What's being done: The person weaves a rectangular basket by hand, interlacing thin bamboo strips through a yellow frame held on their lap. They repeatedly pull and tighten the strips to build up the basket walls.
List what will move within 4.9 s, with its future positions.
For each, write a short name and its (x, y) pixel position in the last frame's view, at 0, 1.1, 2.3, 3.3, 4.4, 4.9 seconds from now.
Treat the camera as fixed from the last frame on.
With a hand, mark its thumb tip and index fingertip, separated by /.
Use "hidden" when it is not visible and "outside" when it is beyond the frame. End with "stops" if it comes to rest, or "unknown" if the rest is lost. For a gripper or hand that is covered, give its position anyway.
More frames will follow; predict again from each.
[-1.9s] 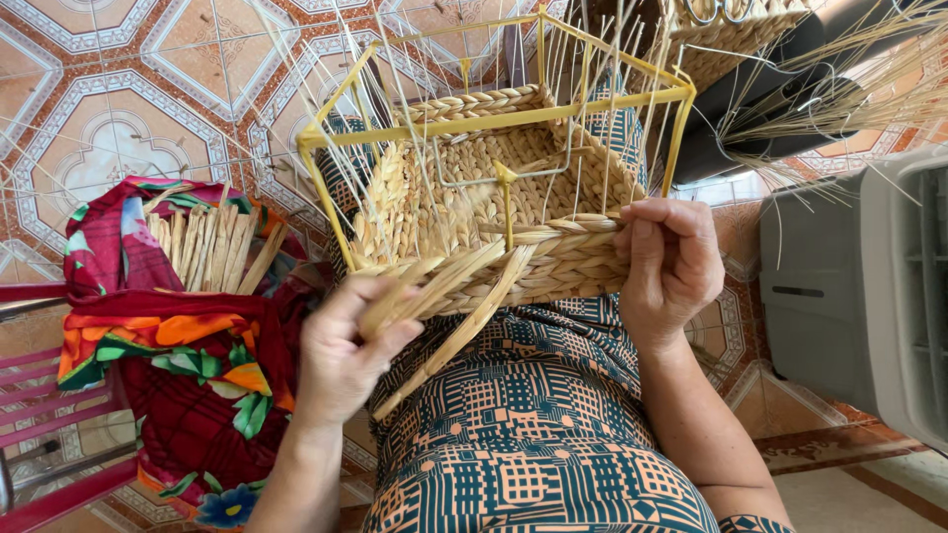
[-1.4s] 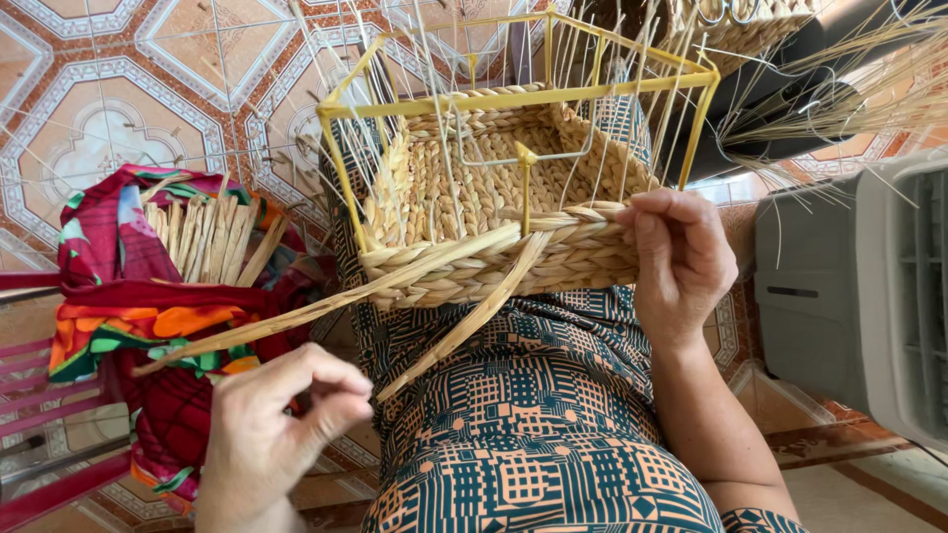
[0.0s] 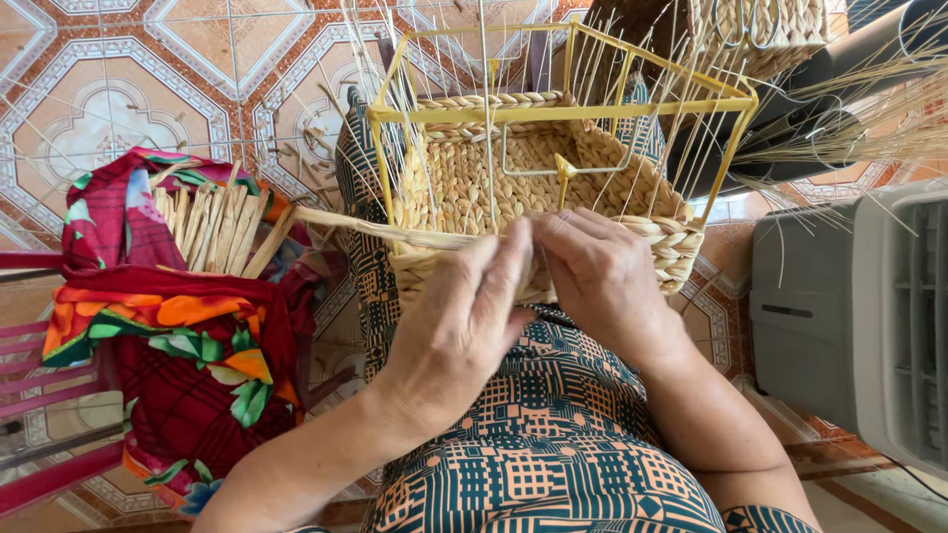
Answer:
woven basket with yellow frame: (545, 181) (541, 187) (543, 189) (495, 196) (536, 187) (549, 179)
tan dried weaving strip: (388, 232) hidden hidden (359, 243) stops
tan dried weaving strip: hidden (353, 258) (488, 185) (431, 293) stops
long tan dried weaving strip: hidden hidden hidden (224, 220) hidden (141, 254)
left hand: (523, 308)/(521, 245) (479, 234)/(494, 198) (467, 235)/(483, 201) (258, 215)/(256, 209) unknown
right hand: (541, 234)/(528, 222) (517, 227)/(514, 222) (501, 235)/(501, 218) (593, 234)/(590, 221) (592, 263)/(581, 257) outside

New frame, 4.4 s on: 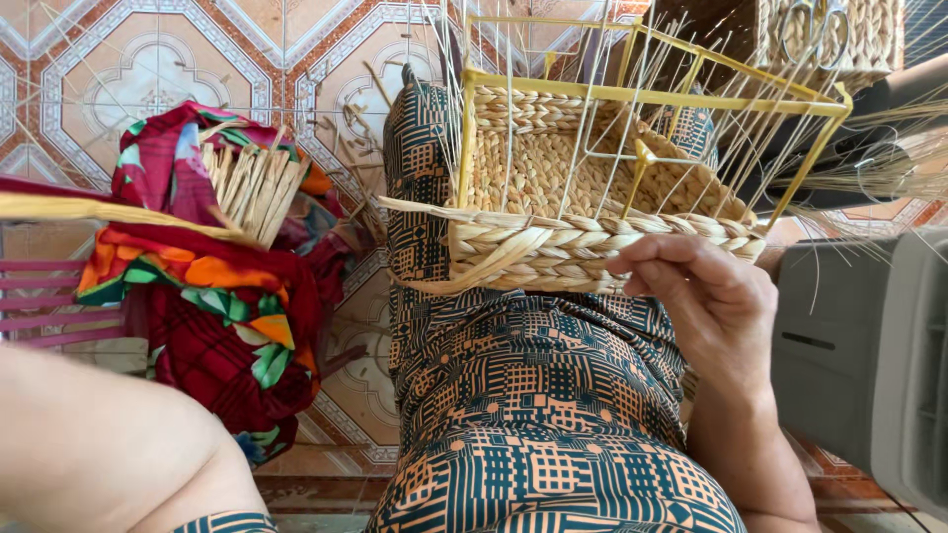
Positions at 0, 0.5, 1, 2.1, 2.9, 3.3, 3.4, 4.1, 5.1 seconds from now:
woven basket with yellow frame: (607, 175) (631, 165) (631, 165) (614, 169) (609, 165) (610, 168) (610, 172) (616, 170) (622, 170)
tan dried weaving strip: (437, 210) (437, 210) (437, 210) (437, 210) (437, 210) (437, 210) (437, 210) (444, 235) hidden
long tan dried weaving strip: hidden (239, 188) (339, 201) (345, 222) (297, 312) (390, 160) (364, 130) (436, 262) (293, 93)
right hand: (647, 260)/(638, 252) outside unknown

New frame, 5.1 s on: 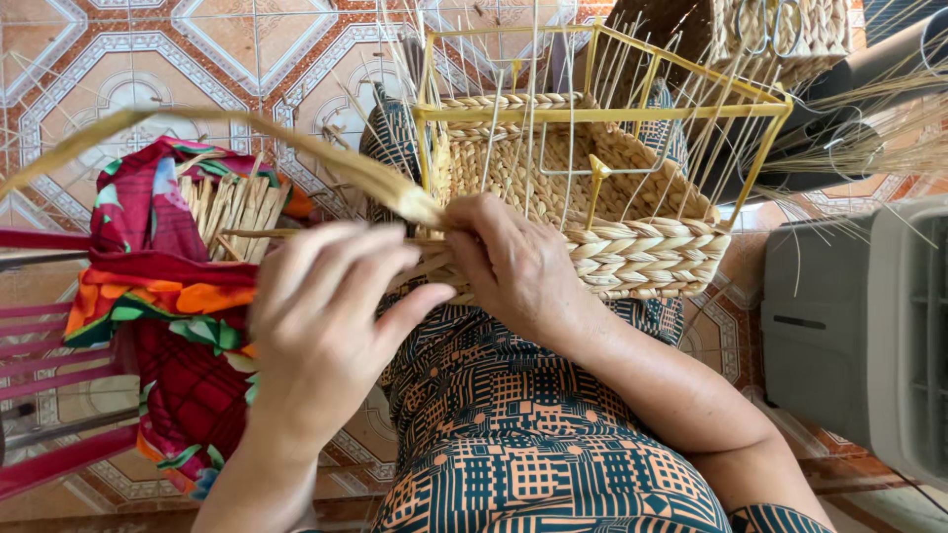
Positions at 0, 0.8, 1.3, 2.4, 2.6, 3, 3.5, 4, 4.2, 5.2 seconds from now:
woven basket with yellow frame: (581, 175) (578, 182) (570, 184) (579, 184) (578, 185) (571, 185) (586, 176) (670, 100) (639, 105) (521, 156)
long tan dried weaving strip: (252, 126) (329, 103) (725, 238) (208, 242) (262, 250) (229, 247) (251, 223) (481, 153) (524, 182) (539, 283)
left hand: (430, 288)/(396, 251) (421, 202)/(437, 159) (372, 202)/(384, 198) (282, 241)/(317, 247) (428, 290)/(408, 282) (414, 256)/(408, 238) (431, 228)/(429, 225) (331, 141)/(339, 133) (319, 122)/(316, 107) (354, 174)/(339, 153)
right hand: (453, 234)/(455, 216) (446, 234)/(454, 226) (436, 243)/(440, 223) (461, 239)/(456, 224) (460, 238)/(453, 224) (462, 241)/(458, 228) (428, 235)/(438, 227) (658, 90)/(682, 99) (793, 103)/(854, 115) (689, 179)/(691, 168)

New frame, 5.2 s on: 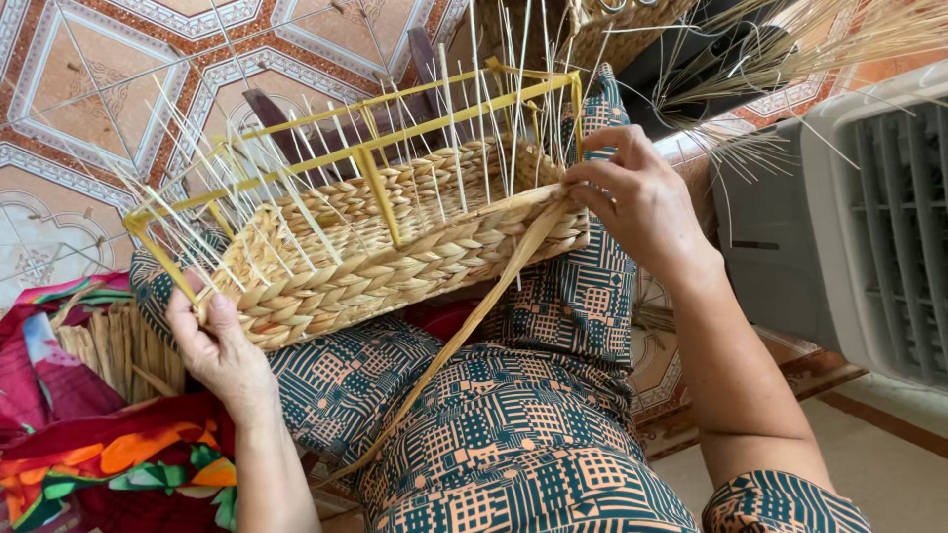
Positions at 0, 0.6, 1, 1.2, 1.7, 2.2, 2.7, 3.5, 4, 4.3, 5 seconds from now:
long tan dried weaving strip: (452, 348) (456, 324) (469, 308) (488, 274) (527, 204) (488, 184) (491, 191) (341, 155) (315, 264) (313, 269) (326, 315)
left hand: (217, 298)/(195, 277) (480, 258)/(487, 242) (571, 144)/(558, 142) (564, 204)/(559, 177) (535, 249)/(506, 212) (493, 187)/(473, 167) (532, 232)/(517, 222) (520, 180)/(529, 152) (487, 245)/(468, 188) (466, 216)/(471, 208) (525, 208)/(521, 199)
right hand: (574, 191)/(573, 177) (562, 180)/(570, 162) (581, 164)/(583, 151) (559, 172)/(553, 167) (559, 165)/(561, 157) (534, 184)/(534, 170) (534, 171)/(536, 160) (528, 170)/(526, 163) (531, 171)/(539, 165) (531, 174)/(523, 160) (520, 170)/(523, 164)

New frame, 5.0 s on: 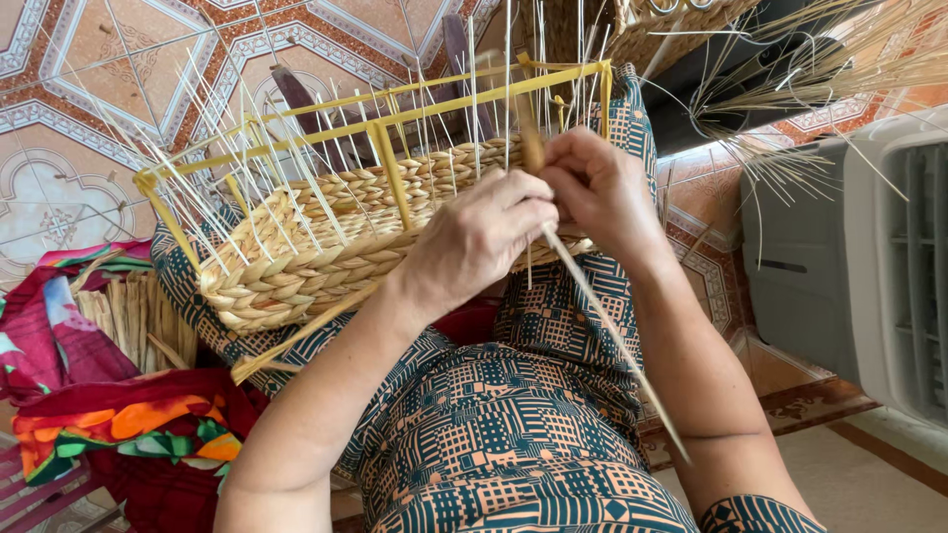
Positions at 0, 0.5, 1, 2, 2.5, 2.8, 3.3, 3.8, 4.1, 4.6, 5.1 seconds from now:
woven basket with yellow frame: (403, 204) (405, 204) (404, 203) (403, 204) (400, 202) (397, 204) (399, 204) (412, 197) (437, 193) (439, 183) (387, 205)
long tan dried weaving strip: (341, 311) (471, 256) (294, 251) (295, 311) (293, 312) (294, 309) (454, 246) (377, 325) stops
long tan dried weaving strip: hidden hidden hidden hidden hidden hidden hidden hidden (125, 315) (140, 323) outside
left hand: (552, 218)/(548, 209) (459, 243)/(446, 201) (469, 214)/(464, 199) (447, 216)/(433, 189) (460, 214)/(454, 199) (482, 186)/(461, 193) (463, 222)/(445, 196) (356, 271)/(344, 244) (106, 303)/(102, 294) (133, 303)/(128, 311) outside
right hand: (548, 175)/(552, 170) (527, 182)/(537, 172) (509, 200)/(506, 181) (509, 192)/(507, 183) (500, 200)/(494, 182) (501, 183)/(501, 176) (484, 197)/(477, 189) (516, 195)/(514, 175) (609, 184)/(604, 186) (608, 194)/(602, 196) (548, 204)/(538, 182)

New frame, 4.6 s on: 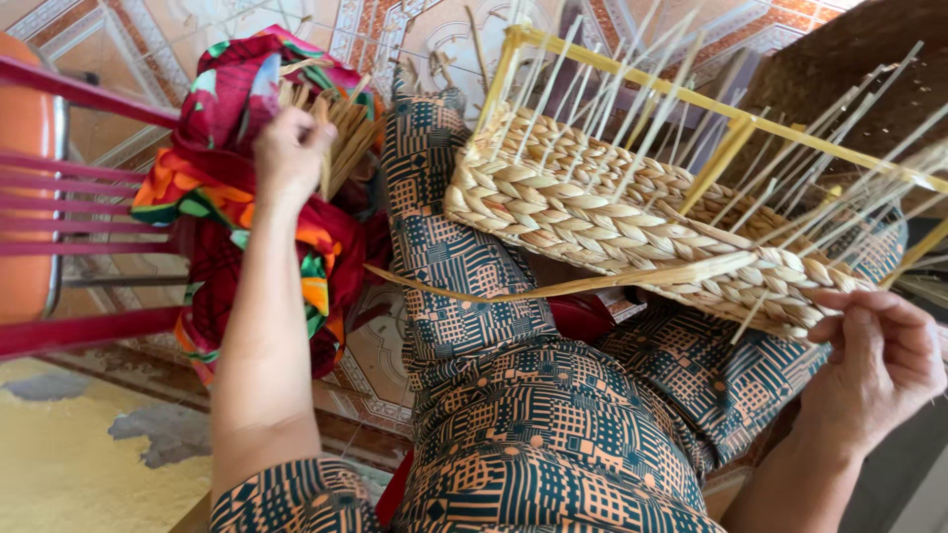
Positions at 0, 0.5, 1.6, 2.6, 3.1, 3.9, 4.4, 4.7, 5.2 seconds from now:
woven basket with yellow frame: (681, 192) (648, 186) (664, 192) (669, 192) (659, 196) (680, 195) (664, 192) stops
long tan dried weaving strip: (563, 287) (563, 287) (563, 287) (639, 152) (621, 220) (511, 180) (593, 166) (519, 176) (473, 273)
long tan dried weaving strip: (323, 141) (518, 180) (535, 206) (508, 206) (504, 218) (497, 185) (574, 170) (551, 138) (519, 171)
left hand: (331, 119)/(320, 123) (550, 108)/(538, 99) (732, 253)/(714, 246) (731, 238)/(706, 233) (735, 261)/(741, 237) (700, 240)/(713, 212) (748, 184)/(729, 186) (743, 227)/(760, 175) (640, 248)/(672, 208)
right hand: (860, 304)/(858, 303) (808, 279)/(816, 255) (749, 287)/(762, 287) (734, 233)/(748, 225) (726, 230)/(725, 219) (703, 234)/(713, 221) (731, 222)/(732, 212) (699, 213)/(702, 199) (716, 208)/(720, 200)

